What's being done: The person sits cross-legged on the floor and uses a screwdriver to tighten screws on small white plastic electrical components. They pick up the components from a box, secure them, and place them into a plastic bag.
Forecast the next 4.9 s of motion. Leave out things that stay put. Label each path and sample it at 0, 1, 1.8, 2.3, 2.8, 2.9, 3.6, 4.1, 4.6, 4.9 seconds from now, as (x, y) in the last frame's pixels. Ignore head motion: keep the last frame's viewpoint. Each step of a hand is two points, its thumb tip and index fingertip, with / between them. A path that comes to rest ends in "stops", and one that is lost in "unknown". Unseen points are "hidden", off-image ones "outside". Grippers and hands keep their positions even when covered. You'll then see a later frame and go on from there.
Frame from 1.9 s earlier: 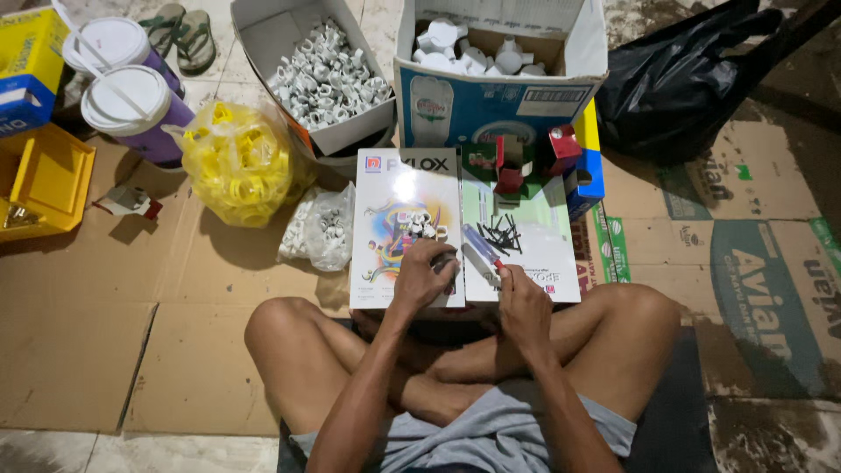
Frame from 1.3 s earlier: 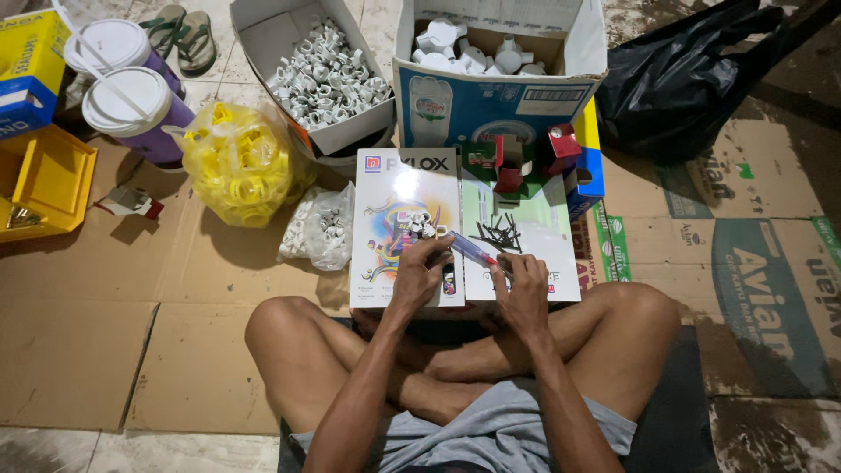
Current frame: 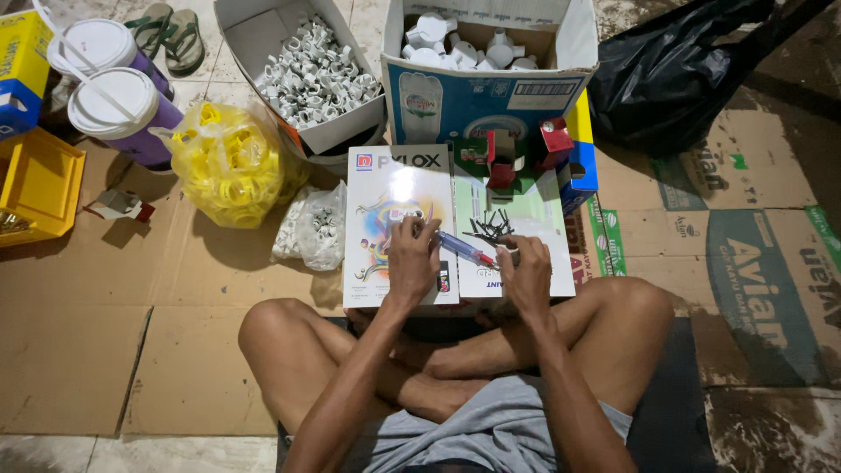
screwdriver with clear blue and red handle: (474, 255) (474, 255) (474, 255) (474, 255) (474, 255) (474, 255) (474, 255) (466, 254) (459, 270) (462, 267)
small white plastic clip: (420, 226) (443, 254) (433, 256) stops
black nail: hidden hidden hidden (507, 247) (449, 251) (449, 250) (440, 250) stops
left hand: (434, 243)/(438, 224) (444, 255)/(452, 243) (446, 255)/(446, 247) stops
right hand: (501, 247)/(502, 239) (501, 251)/(502, 239) (499, 261)/(506, 250) (508, 250)/(510, 246) (460, 252)/(455, 247) (460, 251)/(453, 248) (463, 246)/(454, 222) (492, 269)/(495, 257) (493, 289)/(485, 284) (499, 291)/(488, 285)

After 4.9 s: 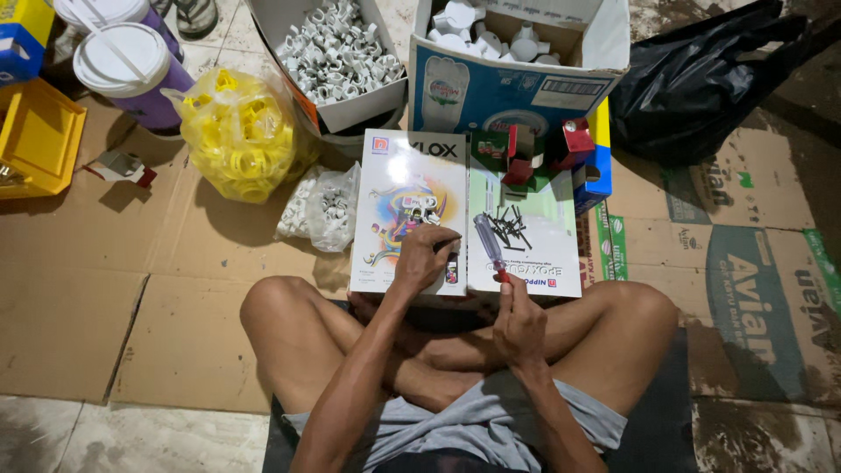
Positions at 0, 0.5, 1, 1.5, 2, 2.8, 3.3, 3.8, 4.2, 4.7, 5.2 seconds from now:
screwdriver with clear blue and red handle: (494, 256) (484, 257) (479, 260) (479, 262) (479, 260) (478, 240) (478, 235) (478, 229) (487, 225) (496, 233) (488, 238)
small white plastic clip: (443, 247) (442, 246) (442, 246) (441, 246) (442, 245) (434, 235) (427, 231) (340, 100) hidden hidden hidden
black nail: (453, 240) (453, 240) (451, 240) (449, 241) (450, 241) (443, 226) (438, 217) hidden hidden hidden hidden
left hand: (453, 245)/(458, 240) (451, 247)/(458, 239) (452, 246)/(457, 238) (451, 244)/(456, 240) (454, 244)/(457, 237) (448, 233)/(450, 215) (444, 227)/(441, 208) (358, 102)/(349, 92) (343, 106)/(335, 92) (438, 228)/(431, 217) (431, 234)/(417, 216)
right hand: (512, 286)/(500, 279) (502, 281)/(494, 277) (500, 283)/(491, 283) (497, 285)/(488, 286) (498, 284)/(488, 285) (494, 251)/(496, 245) (494, 249)/(496, 245) (492, 250)/(495, 244) (491, 248)/(494, 244) (494, 247)/(497, 241) (508, 242)/(510, 237)

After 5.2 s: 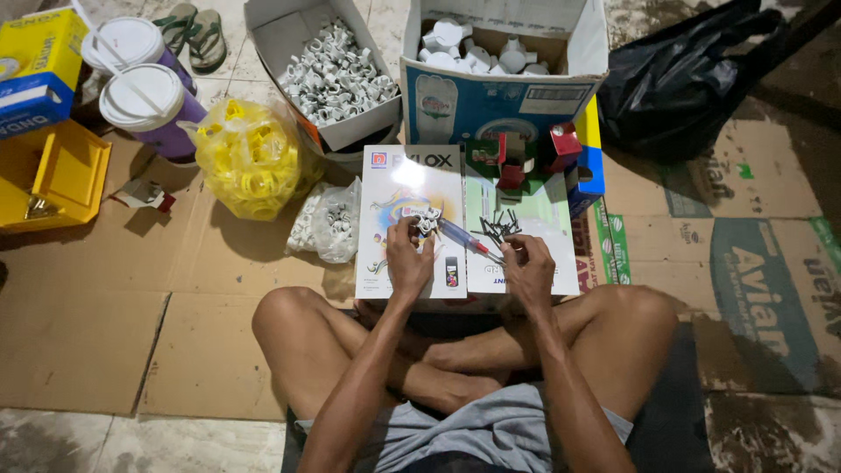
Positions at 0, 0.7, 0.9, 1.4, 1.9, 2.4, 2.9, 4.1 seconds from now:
small white plastic clip: (419, 227) (425, 234) (423, 231) (443, 255) (440, 252) (441, 260) (446, 264) (447, 262)
black nail: hidden hidden hidden hidden hidden (518, 247) (461, 253) (457, 255)
left hand: (430, 241)/(416, 225) (435, 239)/(427, 229) (427, 231)/(424, 222) (453, 250)/(456, 241) (452, 255)/(447, 235) (460, 255)/(446, 238) (459, 260)/(459, 252) (457, 262)/(459, 253)
right hand: (503, 244)/(506, 240) (510, 251)/(508, 240) (515, 253)/(516, 246) (527, 245)/(524, 245) (523, 245)/(515, 250) (520, 247)/(520, 242) (467, 249)/(471, 247) (458, 256)/(459, 253)

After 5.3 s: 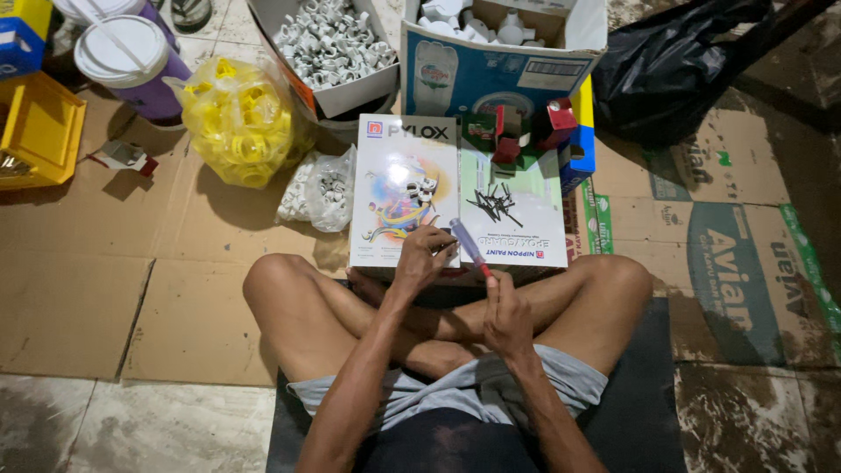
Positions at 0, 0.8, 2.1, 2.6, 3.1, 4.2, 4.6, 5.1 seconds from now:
screwdriver with clear blue and red handle: (474, 255) (478, 259) (477, 257) (489, 243) (488, 229) (496, 227) (496, 222) (480, 215)
small white plastic clip: (442, 248) (441, 250) (441, 248) (441, 247) (416, 224) hidden hidden hidden
black nail: (449, 243) (449, 245) (449, 243) (450, 242) (427, 216) hidden hidden hidden
left hand: (455, 248)/(456, 244) (454, 249)/(456, 245) (455, 248)/(455, 243) (456, 249)/(457, 242) (432, 222)/(427, 208) (365, 65)/(341, 52) (426, 211)/(423, 194) (442, 213)/(434, 201)
right hand: (492, 280)/(488, 277) (495, 280)/(483, 284) (494, 279)/(484, 288) (508, 254)/(502, 269) (506, 237)/(508, 234) (509, 237)/(511, 233) (511, 229)/(511, 230) (492, 215)/(496, 211)

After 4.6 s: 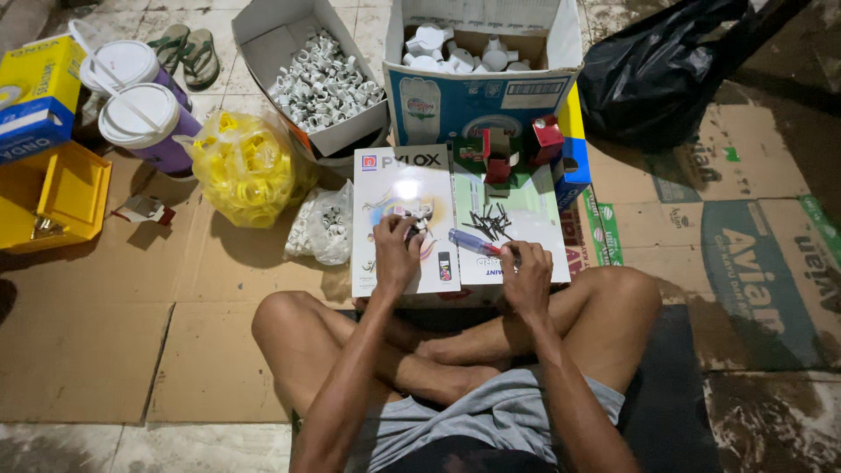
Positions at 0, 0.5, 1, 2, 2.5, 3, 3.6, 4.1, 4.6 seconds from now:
screwdriver with clear blue and red handle: (481, 246) (465, 240) (465, 240) (465, 240) (465, 240) (470, 237) (466, 255) (452, 265) (462, 259)
small white plastic clip: (410, 227) (414, 227) (414, 230) (442, 259) (436, 260) stops
black nail: hidden hidden (495, 223) (450, 254) (444, 252) stops
left hand: (420, 238)/(415, 221) (435, 239)/(427, 228) (426, 236)/(427, 220) (449, 260)/(447, 248) stops
right hand: (505, 249)/(506, 249) (488, 236)/(491, 231) (496, 231)/(494, 217) (453, 247)/(453, 248) (443, 254)/(445, 250) (486, 248)/(490, 232) (495, 275)/(486, 268) (479, 285)/(474, 279) (487, 283)/(480, 278)

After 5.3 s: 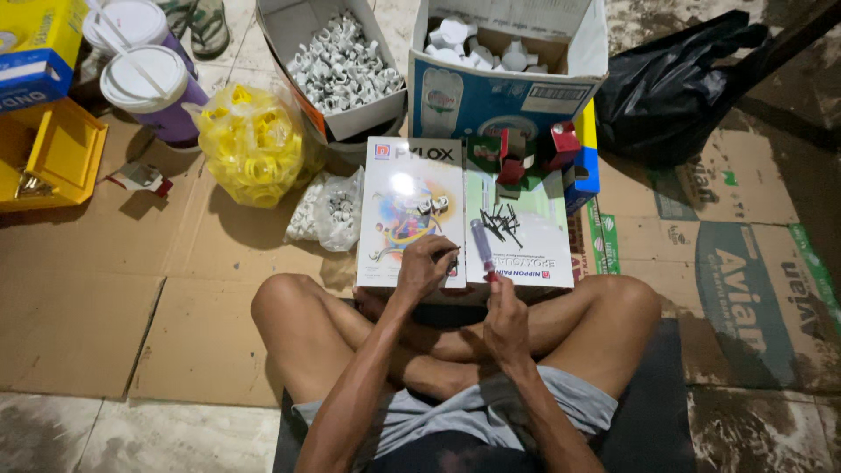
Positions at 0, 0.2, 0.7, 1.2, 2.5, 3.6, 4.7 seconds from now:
screwdriver with clear blue and red handle: (485, 255) (481, 257) (474, 262) (473, 266) (490, 243) (491, 226) (483, 240)
small white plastic clip: (443, 256) (444, 256) (442, 257) (441, 257) (445, 227) stops
black nail: (453, 250) (453, 249) (452, 250) (452, 250) (453, 221) stops
left hand: (457, 255)/(457, 251) (457, 254)/(457, 250) (458, 255)/(457, 250) (457, 255)/(459, 250) (452, 229)/(456, 220) (457, 221)/(459, 216) (451, 221)/(458, 215)
right hand: (498, 285)/(489, 283) (499, 283)/(488, 283) (491, 286)/(483, 292) (489, 285)/(480, 293) (501, 251)/(503, 250) (502, 244)/(496, 248) (493, 250)/(494, 260)

